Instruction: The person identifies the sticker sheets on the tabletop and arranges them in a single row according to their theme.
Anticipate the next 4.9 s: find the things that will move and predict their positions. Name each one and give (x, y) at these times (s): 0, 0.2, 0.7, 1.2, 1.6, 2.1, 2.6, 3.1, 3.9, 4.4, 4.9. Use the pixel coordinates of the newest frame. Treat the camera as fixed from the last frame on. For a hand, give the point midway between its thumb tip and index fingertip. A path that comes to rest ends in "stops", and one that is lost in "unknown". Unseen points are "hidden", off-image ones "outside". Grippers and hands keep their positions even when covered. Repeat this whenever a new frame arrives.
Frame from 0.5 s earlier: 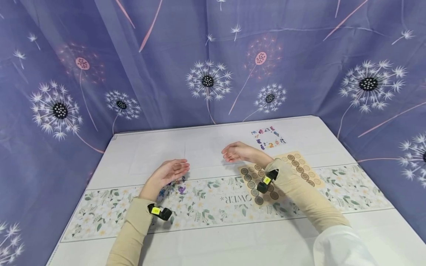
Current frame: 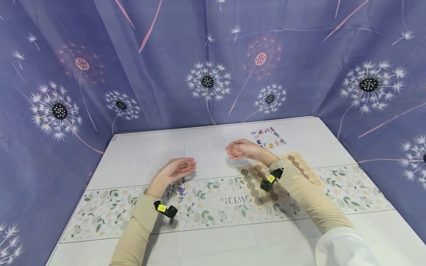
left hand: (193, 159) (196, 159) (200, 159) (205, 158) (207, 158) (212, 158) (217, 157) (220, 156) (226, 156) (228, 156) (230, 156)
right hand: (231, 149) (233, 147) (237, 145) (240, 144) (242, 145) (246, 146) (250, 144) (254, 142) (259, 140) (261, 139) (264, 139)

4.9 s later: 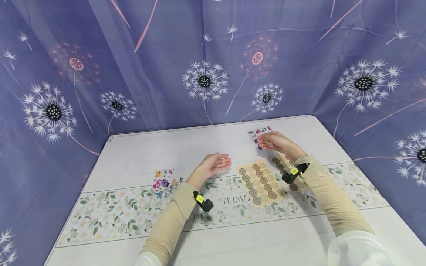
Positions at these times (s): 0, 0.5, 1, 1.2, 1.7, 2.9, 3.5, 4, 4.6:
left hand: (228, 156) (231, 154) (236, 153) (237, 153) (240, 152) (247, 149) (250, 148) (252, 147) (255, 145)
right hand: (262, 138) (265, 137) (269, 137) (270, 136) (272, 135) (277, 133) stops

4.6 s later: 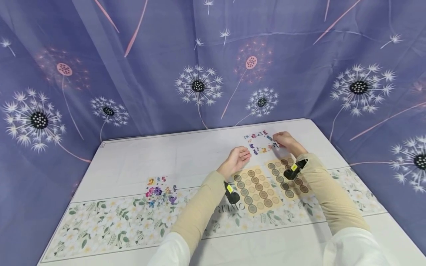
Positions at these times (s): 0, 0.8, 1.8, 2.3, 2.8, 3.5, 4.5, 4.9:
clear sticker sheet with a border of colorful flowers: (261, 143) (260, 143) (261, 145) (260, 145) (261, 147) (257, 151) (254, 153) (254, 153)
right hand: (275, 137) (274, 139) (273, 142) (273, 143) (272, 145) (270, 148) stops

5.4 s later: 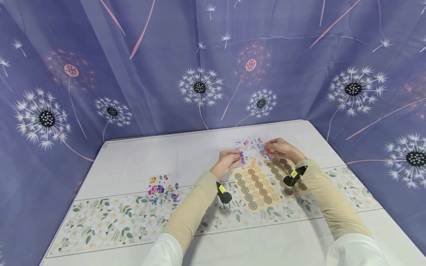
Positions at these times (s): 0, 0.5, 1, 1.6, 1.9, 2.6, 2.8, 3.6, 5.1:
clear sticker sheet with a border of colorful flowers: (252, 152) (251, 151) (249, 152) (248, 152) (248, 152) (247, 152) (246, 152) (242, 154) (237, 156)
left hand: (242, 153) (241, 153) (239, 153) (237, 153) (237, 154) (236, 154) (235, 155) (231, 156) (225, 160)
right hand: (266, 146) (265, 145) (264, 146) (263, 146) (263, 147) (262, 148) (262, 148) (259, 149) (254, 151)

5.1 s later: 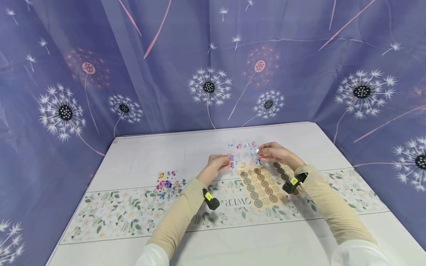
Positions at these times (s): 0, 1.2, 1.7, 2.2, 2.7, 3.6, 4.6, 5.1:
clear sticker sheet with a border of colorful flowers: (244, 155) (240, 157) (238, 157) (236, 157) (233, 158) (229, 159) (224, 163) (221, 165)
left hand: (232, 159) (228, 160) (226, 161) (225, 161) (222, 161) (218, 163) (211, 164) (209, 164)
right hand: (261, 151) (257, 152) (256, 153) (254, 152) (251, 154) (246, 157) (241, 160) (238, 161)

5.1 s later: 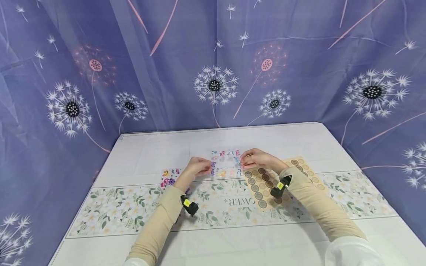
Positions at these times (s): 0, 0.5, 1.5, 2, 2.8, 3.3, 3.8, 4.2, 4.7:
clear sticker sheet with a border of colorful flowers: (226, 164) (224, 166) (218, 173) (215, 175) (210, 176) stops
left hand: (213, 164) (211, 166) (205, 172) (201, 175) (197, 178) (196, 179) (194, 178) (200, 172) (209, 169)
right hand: (243, 161) (240, 163) (234, 168) (231, 171) (228, 171) (229, 170) (230, 169) (231, 167) (234, 162)

